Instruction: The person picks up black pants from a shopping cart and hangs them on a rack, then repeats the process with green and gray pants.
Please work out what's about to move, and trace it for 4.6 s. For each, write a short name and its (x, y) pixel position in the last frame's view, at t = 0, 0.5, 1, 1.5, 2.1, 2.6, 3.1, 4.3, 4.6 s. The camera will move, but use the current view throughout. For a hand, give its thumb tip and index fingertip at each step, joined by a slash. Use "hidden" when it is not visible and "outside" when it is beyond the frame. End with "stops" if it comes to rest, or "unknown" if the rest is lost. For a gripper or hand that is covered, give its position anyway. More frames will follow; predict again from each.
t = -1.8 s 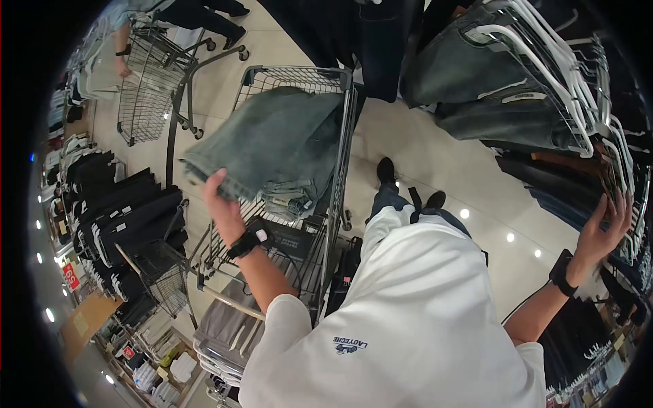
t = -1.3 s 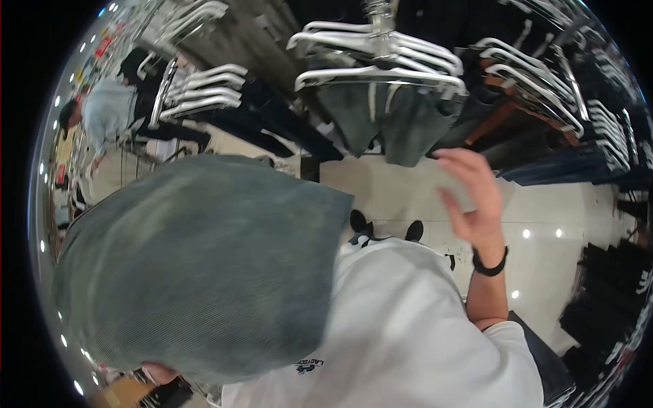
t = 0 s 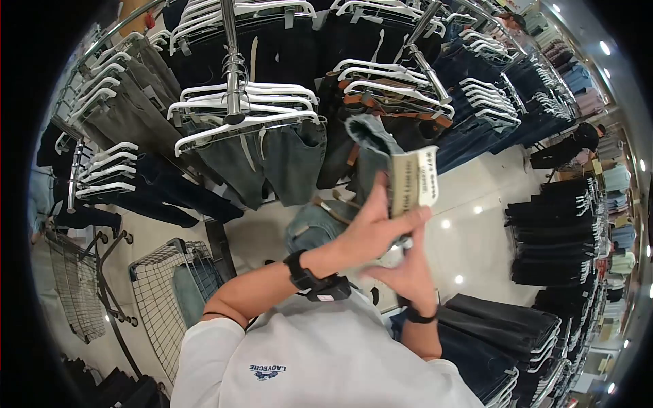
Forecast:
green denim drawstring pants: (357, 189) (373, 229) (366, 230) (360, 224) (359, 221) (372, 229) (379, 225) (332, 196) (322, 191)
wire shopping cart: (179, 301) (179, 301) (186, 339) (170, 331) (161, 309) (160, 304) (163, 302) (182, 282) (182, 282)
left hand: (425, 211)/(409, 174) (261, 227)/(256, 213) (207, 310)/(204, 312) (186, 295)/(186, 297) (172, 270)/(174, 273) (173, 272)/(176, 274) (174, 272)/(176, 274) (345, 178)/(352, 183) (351, 190)/(348, 189)
right hand: (360, 271)/(405, 205) (428, 221)/(442, 204) (421, 206)/(434, 182) (417, 203)/(428, 178) (424, 209)/(435, 187) (428, 211)/(438, 193) (432, 215)/(446, 193) (351, 255)/(371, 197) (366, 230)/(368, 214)

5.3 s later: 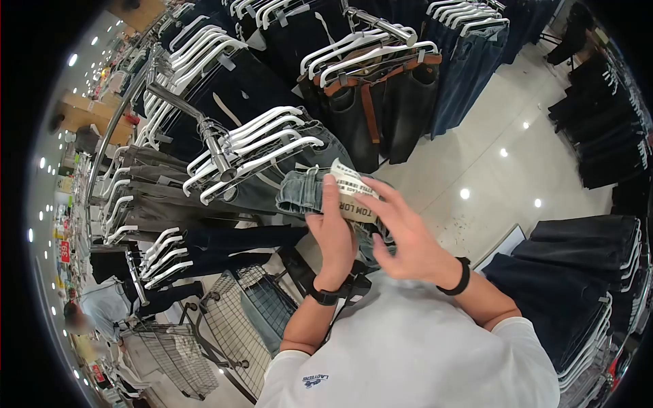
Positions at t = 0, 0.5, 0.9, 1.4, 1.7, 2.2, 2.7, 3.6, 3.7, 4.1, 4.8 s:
green denim drawstring pants: (314, 196) (396, 198) (399, 204) (397, 198) (415, 189) (422, 203) (395, 219) (369, 206) (381, 203) (393, 180) (366, 193)
left hand: (328, 182)/(338, 178) (344, 197)/(341, 195) (347, 182)/(353, 159) (255, 207)/(267, 175) (294, 216)/(310, 201) (321, 253)/(333, 206) (306, 268)/(306, 258) (282, 256)/(258, 245) (288, 255)/(263, 248) (255, 188)/(241, 158) (231, 190)/(224, 185)
right hand: (381, 231)/(366, 195) (445, 154)/(435, 129) (433, 160)/(416, 132) (498, 181)/(485, 153) (516, 150)/(494, 143) (500, 144)/(489, 140) (453, 183)/(461, 160) (441, 161)/(454, 151) (454, 150)/(468, 139) (487, 129)/(489, 108) (446, 129)/(441, 120)

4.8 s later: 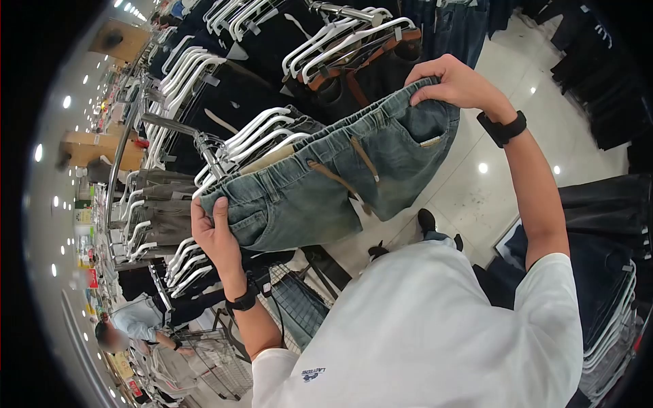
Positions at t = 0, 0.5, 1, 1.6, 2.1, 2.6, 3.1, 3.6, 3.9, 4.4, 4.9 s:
green denim drawstring pants: (342, 178) (313, 212) (297, 230) (351, 186) (372, 149) (360, 157) (357, 163) (373, 157) (400, 164) (412, 209) (399, 167)
left hand: (221, 196)/(216, 192) (249, 221)/(241, 222) (262, 212)/(254, 216) (369, 247)/(378, 220) (353, 217)/(341, 197) (381, 223)/(389, 202) (386, 238)/(388, 210) (366, 230)/(366, 207) (324, 201)/(314, 173) (368, 212)/(375, 210) (324, 192)/(324, 185)
right hand: (417, 101)/(412, 93) (401, 160)/(370, 122) (348, 223)/(322, 169) (347, 158)/(341, 142) (382, 157)/(368, 140) (387, 164)/(369, 148) (389, 158)/(368, 143) (387, 138)/(369, 125) (394, 147)/(383, 136) (394, 170)/(382, 165) (407, 107)/(398, 92)

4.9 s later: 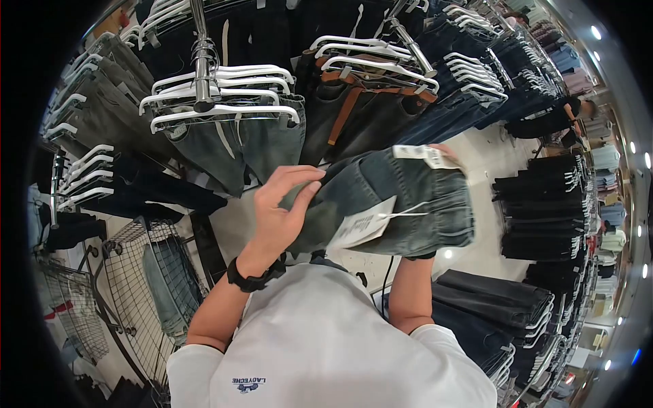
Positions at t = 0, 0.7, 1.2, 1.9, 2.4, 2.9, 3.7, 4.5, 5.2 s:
green denim drawstring pants: (393, 202) (401, 178) (366, 201) (243, 233) (222, 259) (202, 293) (231, 238) (256, 254) (278, 252)
white clip hanger: (225, 112) (225, 112) (225, 112) (225, 112) (225, 112) (204, 102) (236, 181) (269, 186) (273, 195)
left hand: (314, 185)/(320, 178) (339, 212)/(331, 179) (311, 170)/(322, 152) (138, 192)/(132, 173) (145, 271)/(138, 268) (153, 310)/(149, 294) (202, 235)/(209, 211) (223, 243)/(232, 225) (243, 235)/(236, 230)
right hand: (435, 163)/(432, 147) (433, 161)/(436, 144) (397, 190)/(392, 171) (340, 217)/(336, 203) (300, 167)/(290, 136) (213, 110)/(218, 100) (294, 210)/(294, 197) (287, 210)/(287, 184) (302, 202)/(306, 199)

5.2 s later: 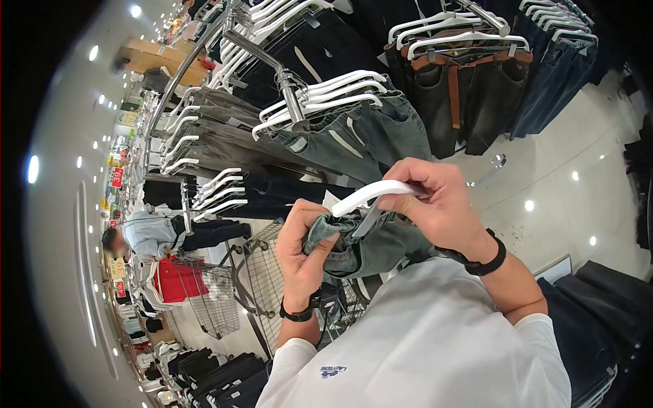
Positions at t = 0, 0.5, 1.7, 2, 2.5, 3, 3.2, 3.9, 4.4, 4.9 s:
green denim drawstring pants: (369, 245) (361, 240) (345, 208) (346, 205) (407, 214) (447, 200) (459, 202) (443, 219) (449, 212) (458, 215)
white clip hanger: (377, 192) (362, 182) (321, 150) (335, 154) (408, 173) (440, 162) (456, 159) (431, 163) (428, 164) (437, 178)
left hand: (337, 231)/(330, 227) (352, 221)/(331, 198) (239, 222)/(241, 212) (254, 222)/(258, 212) (344, 227)/(341, 220) (429, 209)/(416, 154) (458, 206)/(455, 143) (430, 178)/(433, 153) (432, 174)/(425, 160) (453, 186)/(442, 178)
right hand: (381, 199)/(385, 195) (364, 201)/(361, 187) (437, 166)/(432, 154) (449, 162)/(444, 150) (497, 153)/(489, 155) (454, 185)/(450, 172) (464, 190)/(460, 175) (457, 208)/(465, 182) (489, 190)/(486, 176) (490, 184)/(493, 169)

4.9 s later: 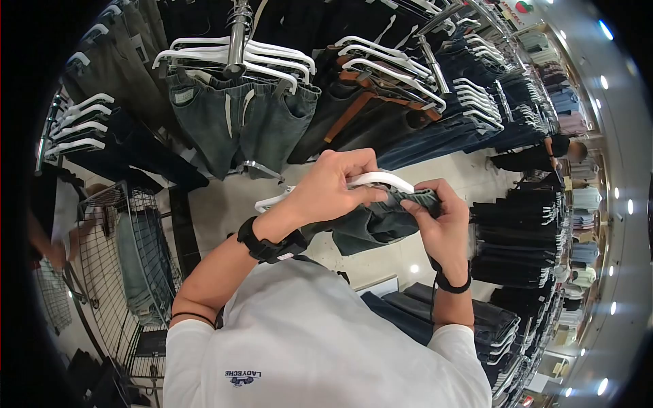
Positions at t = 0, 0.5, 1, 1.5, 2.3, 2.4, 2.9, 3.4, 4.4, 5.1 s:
green denim drawstring pants: (372, 222) (372, 227) (322, 229) (304, 179) (230, 146) (225, 146) (225, 144) (229, 146) (244, 146) (245, 147)
white clip hanger: (347, 184) (313, 181) (276, 190) (294, 128) (231, 95) (229, 96) (233, 96) (237, 91) (236, 96) (242, 98)
white clip hanger: hidden hidden hidden hidden (234, 58) (234, 58) (234, 58) (234, 58) (243, 56) (330, 60)
left hand: (380, 196)/(373, 187) (392, 200)/(397, 170) (359, 203)/(343, 153) (223, 162)/(211, 139) (169, 126)/(168, 119) (162, 128)/(164, 121) (157, 119)/(164, 115) (161, 119)/(165, 117) (220, 103)/(220, 92) (219, 104)/(220, 97)
right hand: (406, 204)/(414, 193) (388, 220)/(402, 166) (356, 198)/(356, 183) (377, 134)/(372, 123) (303, 100)/(296, 103) (299, 99)/(293, 94) (327, 120)/(323, 110) (304, 105)/(308, 85) (263, 80)/(267, 71) (372, 78)/(373, 70)

